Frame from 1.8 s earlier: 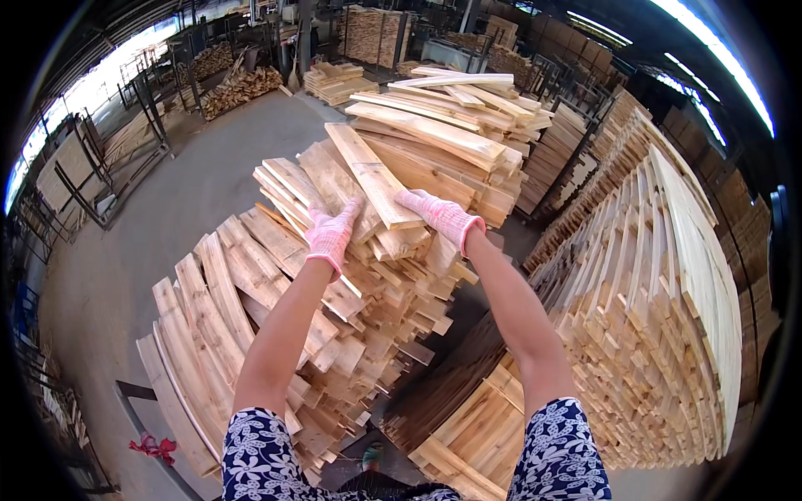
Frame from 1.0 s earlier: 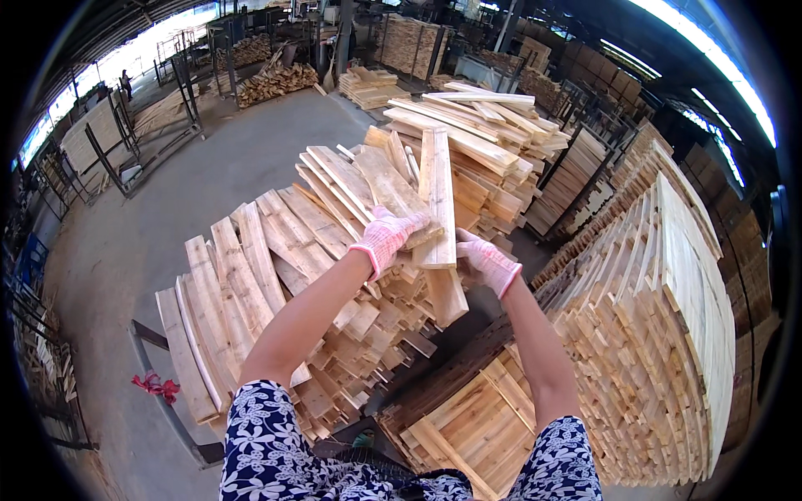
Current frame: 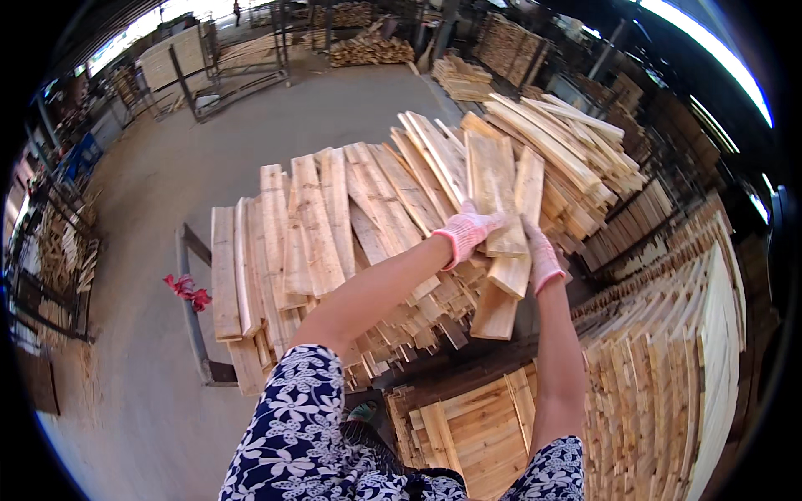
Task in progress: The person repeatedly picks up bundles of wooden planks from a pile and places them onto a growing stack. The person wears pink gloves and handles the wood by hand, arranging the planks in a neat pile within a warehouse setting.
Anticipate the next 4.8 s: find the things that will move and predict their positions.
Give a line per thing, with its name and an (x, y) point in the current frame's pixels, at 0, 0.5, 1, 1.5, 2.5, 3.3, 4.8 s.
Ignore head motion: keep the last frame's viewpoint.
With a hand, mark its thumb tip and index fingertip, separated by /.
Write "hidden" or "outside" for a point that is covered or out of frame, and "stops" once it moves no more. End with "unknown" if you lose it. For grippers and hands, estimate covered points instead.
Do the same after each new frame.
bundle of pale wooden planks: (504, 225) (464, 304) (479, 438) (479, 448) (488, 455) (477, 445) (471, 462)
left hand: (512, 220)/(484, 212) (453, 327)/(433, 303) (473, 451)/(462, 427) (478, 455)/(473, 424) (495, 454)/(509, 428) (458, 438)/(474, 410) (458, 481)/(470, 460)
right hand: (522, 218)/(510, 219) (478, 337)/(463, 330) (473, 463)/(469, 453) (485, 471)/(493, 471) (498, 491)/(515, 493) (489, 452)/(490, 460) outside

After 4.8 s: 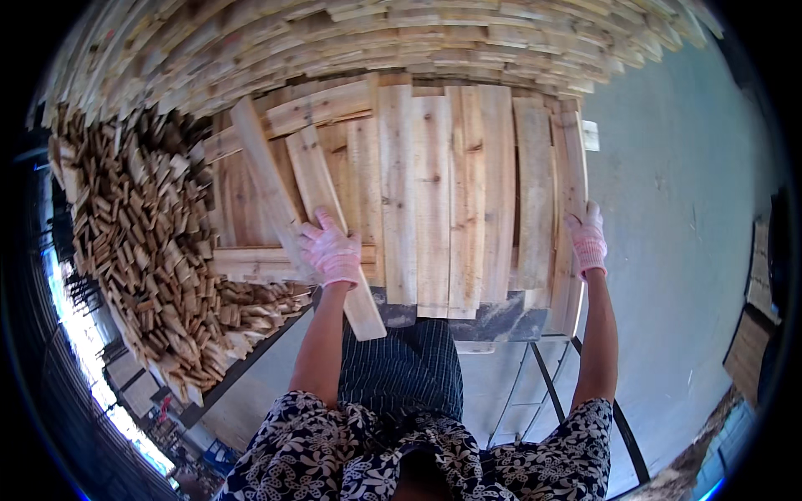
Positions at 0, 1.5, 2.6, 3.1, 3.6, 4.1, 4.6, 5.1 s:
bundle of pale wooden planks: (320, 213) (500, 196) hidden hidden hidden hidden hidden hidden
bundle of pale wooden planks: (80, 255) (80, 255) (80, 255) (78, 267) (77, 291) (95, 285) (107, 316) (127, 311)
left hand: (353, 237)/(317, 214) (506, 244)/(503, 203) (106, 269)/(101, 270) (85, 236)/(90, 250) (87, 278)/(94, 280) (101, 283)/(115, 289) (113, 328)/(133, 312) (162, 328)/(178, 306)
right hand: (571, 218)/(588, 203) (559, 198)/(582, 192) (160, 244)/(158, 227) (87, 225)/(96, 221) (91, 285)/(94, 256) (87, 229)/(94, 219) (117, 287)/(121, 264) (137, 311)/(141, 280)

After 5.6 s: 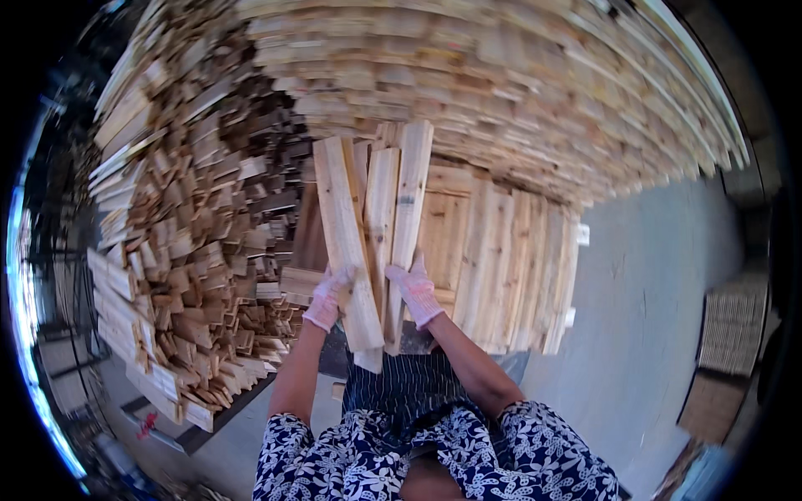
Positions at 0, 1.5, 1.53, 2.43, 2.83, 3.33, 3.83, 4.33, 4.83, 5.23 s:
bundle of pale wooden planks: (372, 235) (374, 236) (365, 241) (362, 238) (369, 234) (337, 262) (453, 388) (489, 351) (504, 349) (490, 360)
left hand: (349, 270)/(348, 263) (349, 266)/(328, 247) (339, 269)/(319, 248) (349, 264)/(319, 237) (359, 264)/(333, 235) (352, 274)/(311, 254) (445, 388)/(444, 386) (480, 353)/(478, 346) (500, 348)/(494, 339) (485, 358)/(485, 353)
right hand: (390, 269)/(411, 248) (554, 277)/(562, 263) (540, 278)/(546, 264) (400, 259)/(434, 244) (386, 267)/(426, 236) (547, 269)/(535, 238) (547, 226)/(527, 205) (544, 224)/(523, 198) (548, 223)/(528, 200) (581, 274)/(589, 265)

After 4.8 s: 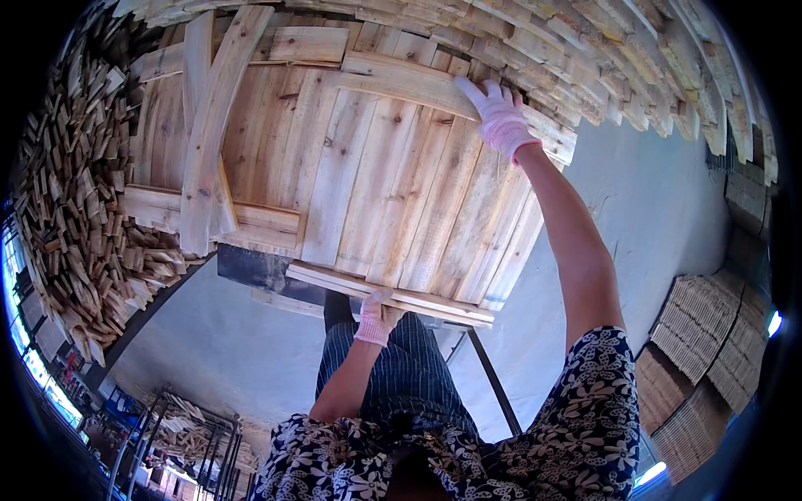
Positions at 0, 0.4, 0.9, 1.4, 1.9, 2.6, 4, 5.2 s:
bundle of pale wooden planks: (388, 294) (370, 304) (388, 313) (404, 244) (414, 242) hidden hidden (433, 253)
bundle of pale wooden planks: hidden hidden hidden hidden hidden hidden (42, 292) (152, 183)
left hand: (388, 290)/(389, 270) (367, 298)/(374, 289) (388, 321)/(398, 303) (360, 284)/(333, 255) (238, 232)/(207, 204) (57, 263)/(46, 252) (56, 310)/(62, 314) (158, 202)/(148, 193)
right hand: (491, 120)/(460, 79) (536, 209)/(553, 199) (460, 294)/(467, 248) (443, 274)/(427, 242) (363, 240)/(363, 201) (236, 146)/(264, 104) (27, 259)/(39, 244) (211, 215)/(249, 164)

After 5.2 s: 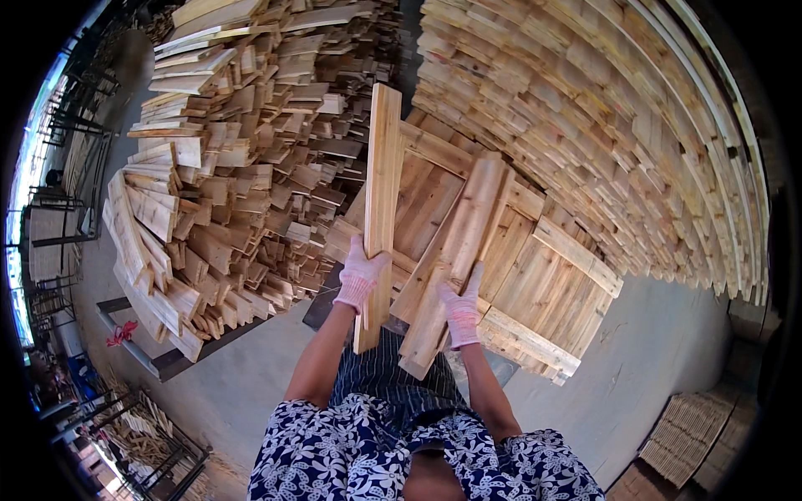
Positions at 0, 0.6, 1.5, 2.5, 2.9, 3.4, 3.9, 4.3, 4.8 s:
bundle of pale wooden planks: (424, 244) (445, 229) (498, 272) (417, 224) (416, 210) (417, 210) (420, 207) (389, 198) (389, 198)
left hand: (382, 253)/(363, 238) (397, 228)/(379, 190) (447, 257)/(442, 221) (389, 201)/(378, 194) (379, 180)/(368, 173) (398, 148)/(386, 149) (404, 155)/(396, 146) (167, 207)/(148, 198) (149, 218)/(137, 240)
right hand: (438, 285)/(474, 262) (479, 265)/(513, 246) (484, 274)/(523, 260) (441, 229)/(483, 214) (434, 225)/(475, 214) (446, 210)/(477, 208) (456, 208)/(484, 202) (267, 202)/(267, 183) (159, 228)/(176, 209)

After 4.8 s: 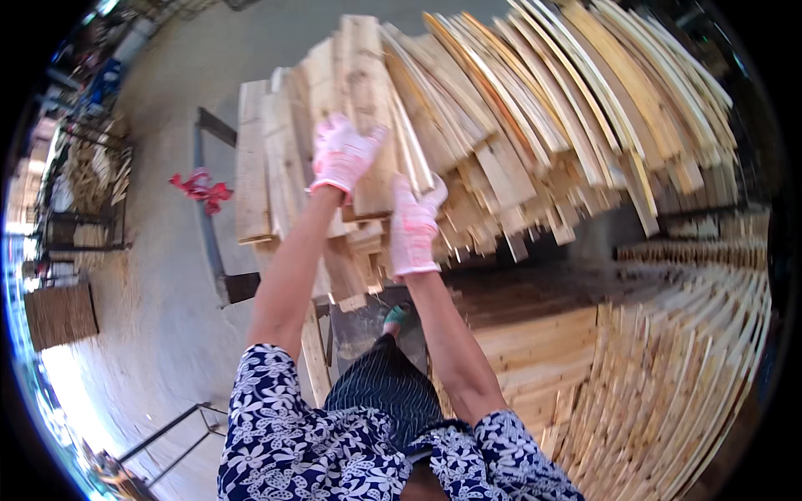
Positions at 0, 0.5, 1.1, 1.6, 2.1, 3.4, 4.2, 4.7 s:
bundle of pale wooden planks: (367, 123) (416, 227) (479, 341) (541, 398) (545, 412) (534, 416) stops
bundle of pale wooden planks: hidden (328, 139) (328, 139) (328, 139) (328, 139) (328, 139) (327, 148) (351, 274)
left hand: (381, 134)/(332, 121) (401, 256)/(355, 218) (443, 398)/(436, 356) (484, 381)/(489, 359) (485, 404)/(498, 372) (503, 342)/(499, 315) (340, 203)/(322, 196) (330, 289)/(349, 277)
right hand: (398, 178)/(423, 175) (438, 315)/(462, 289) (451, 401)/(474, 359) (488, 415)/(506, 423) (517, 402)/(526, 402) (527, 414)/(537, 421) (354, 190)/(405, 185) (399, 345)/(418, 315)

